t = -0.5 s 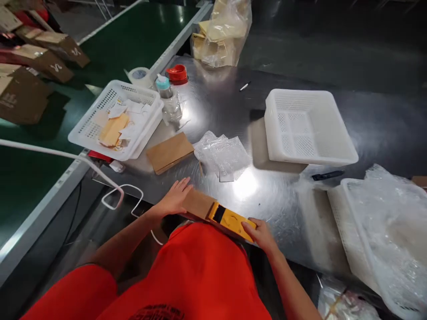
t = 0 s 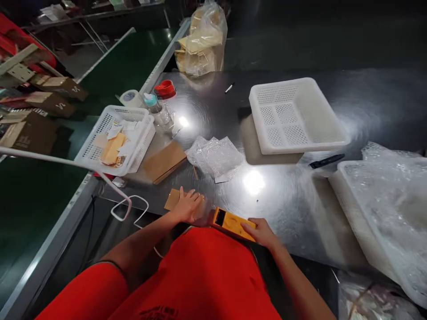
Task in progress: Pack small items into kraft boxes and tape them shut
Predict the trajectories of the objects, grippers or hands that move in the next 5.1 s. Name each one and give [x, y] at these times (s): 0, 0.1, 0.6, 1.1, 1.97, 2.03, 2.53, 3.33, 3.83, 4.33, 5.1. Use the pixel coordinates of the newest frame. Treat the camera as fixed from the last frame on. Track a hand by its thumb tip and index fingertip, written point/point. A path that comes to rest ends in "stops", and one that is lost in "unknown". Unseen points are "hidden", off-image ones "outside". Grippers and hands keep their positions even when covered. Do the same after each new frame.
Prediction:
yellow tape dispenser: [234, 225] [222, 217] [221, 214] [250, 219] [287, 223] stops
small kraft box: [185, 204] [183, 202] [188, 202] [213, 202] [194, 201] [195, 200] [190, 202] [188, 202] [191, 202] [197, 200] [198, 202]
clear bubble wrap pouch: [223, 158] [223, 158] [223, 158] [223, 158] [223, 158] [223, 158] [226, 165] [225, 160] [196, 201] [192, 207] [195, 200]
left hand: [194, 219]/[205, 197] [195, 219]/[205, 197] [208, 217]/[211, 198] [227, 222]/[238, 206] [185, 209]/[181, 194] [183, 209]/[180, 193] [176, 203]/[181, 195] [186, 208]/[190, 204] [174, 200]/[174, 194] [179, 204]/[183, 194] [180, 203]/[183, 194]
right hand: [238, 220]/[244, 230] [230, 217]/[235, 224] [222, 203]/[230, 212] [251, 211]/[261, 221] [250, 196]/[253, 190] [238, 188]/[238, 184] [227, 154]/[223, 154] [228, 150]/[227, 144] [185, 217]/[182, 221] [179, 203]/[182, 208] [193, 203]/[196, 202]

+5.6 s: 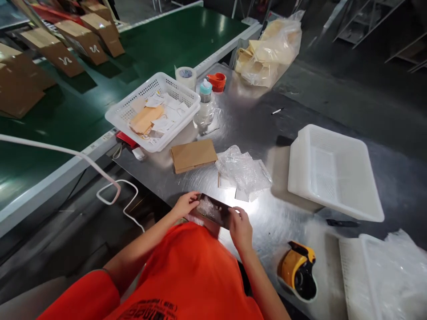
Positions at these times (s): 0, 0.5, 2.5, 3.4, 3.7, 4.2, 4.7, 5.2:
yellow tape dispenser: [298, 270] [298, 270] [298, 270] [217, 222] [216, 222] [214, 220] stops
small kraft box: [211, 212] [211, 211] [208, 215] [204, 219] [202, 221] stops
left hand: [197, 204]/[200, 193] [205, 209]/[207, 192] [198, 204]/[197, 194] unknown
right hand: [226, 215]/[223, 207] [216, 216]/[227, 204] [221, 216]/[224, 207] [228, 224]/[227, 233] [227, 222]/[230, 232] [224, 220]/[229, 231] [223, 219]/[230, 232] [222, 217]/[230, 230]

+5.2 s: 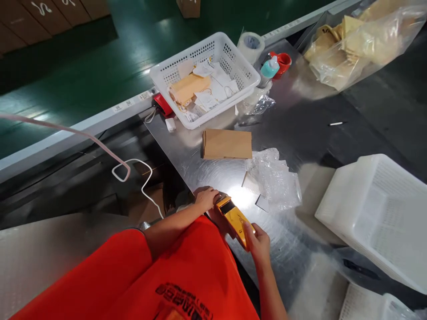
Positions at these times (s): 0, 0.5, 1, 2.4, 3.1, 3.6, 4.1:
yellow tape dispenser: [235, 221] [234, 221] [249, 235] [300, 275] [271, 230] [334, 303] outside
small kraft box: [217, 216] [217, 215] [226, 216] [241, 221] [220, 196] [210, 190] [212, 184]
left hand: [218, 196]/[218, 195] [212, 214]/[222, 195] [217, 218]/[229, 198] [218, 222]/[238, 201] [205, 206]/[225, 184] [204, 187]/[213, 171] [215, 169]/[222, 161]
right hand: [244, 222]/[247, 237] [245, 223]/[246, 236] [249, 237]/[252, 250] [251, 232]/[251, 241] [236, 194]/[242, 200] [308, 283]/[301, 292] [295, 276]/[306, 280]

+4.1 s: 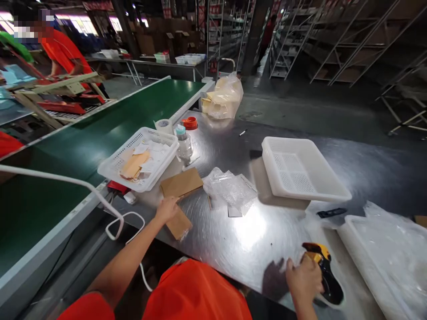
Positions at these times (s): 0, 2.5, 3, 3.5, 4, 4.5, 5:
small kraft box: [176, 221] [144, 216] stops
small kraft box: [181, 184] hidden hidden [216, 243] [212, 250] stops

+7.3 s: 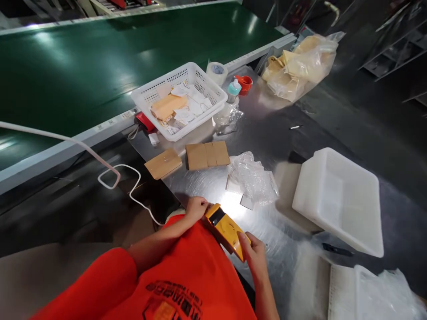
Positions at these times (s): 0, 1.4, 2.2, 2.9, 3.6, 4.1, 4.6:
yellow tape dispenser: [226, 230] [231, 236] [234, 236] [243, 248] [239, 245] [241, 246] [275, 259]
small kraft box: [211, 226] [218, 237] [214, 233] [209, 211] [207, 210] [212, 212] [236, 216]
left hand: [209, 203]/[208, 209] [212, 215]/[212, 215] [216, 239]/[228, 216] [199, 217]/[215, 197] [209, 229]/[227, 213] [221, 232]/[235, 222] [241, 239]/[264, 232]
right hand: [240, 232]/[245, 248] [245, 239]/[253, 257] [243, 239]/[247, 255] [246, 251]/[247, 261] [240, 243]/[240, 250] [243, 236]/[244, 243] [273, 251]/[276, 260]

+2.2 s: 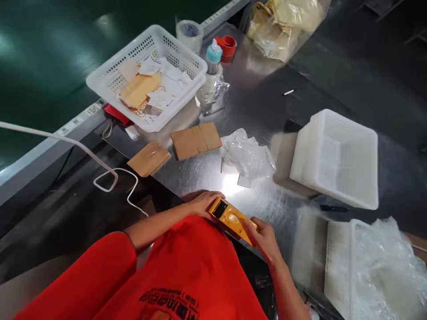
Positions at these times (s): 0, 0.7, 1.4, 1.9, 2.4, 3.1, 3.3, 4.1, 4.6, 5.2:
yellow tape dispenser: [233, 220] [239, 226] [235, 222] [238, 223] [272, 230] [268, 227] [272, 223] [312, 253] [304, 252] [304, 252]
small kraft box: [215, 219] [207, 198] [204, 198] [210, 198] [234, 198] [237, 199] [241, 195] [257, 212] [218, 201] [226, 202]
clear bubble wrap pouch: [254, 159] [254, 159] [254, 159] [254, 159] [254, 159] [254, 159] [254, 159] [254, 159] [254, 159] [268, 190]
left hand: [217, 224]/[226, 199] [197, 206]/[210, 183] [210, 215]/[226, 196] [221, 216]/[234, 204] [242, 218]/[264, 208] [246, 220]/[260, 205] [251, 217]/[265, 207] [240, 217]/[246, 185] [198, 199]/[206, 180] [212, 192]/[212, 184]
right hand: [243, 221]/[249, 234] [248, 229]/[250, 238] [242, 222]/[243, 228] [243, 216]/[245, 221] [274, 225]/[277, 232] [276, 225]/[276, 231] [281, 220]/[281, 226] [301, 257]/[302, 257] [248, 191]/[246, 185] [296, 184]/[298, 170]

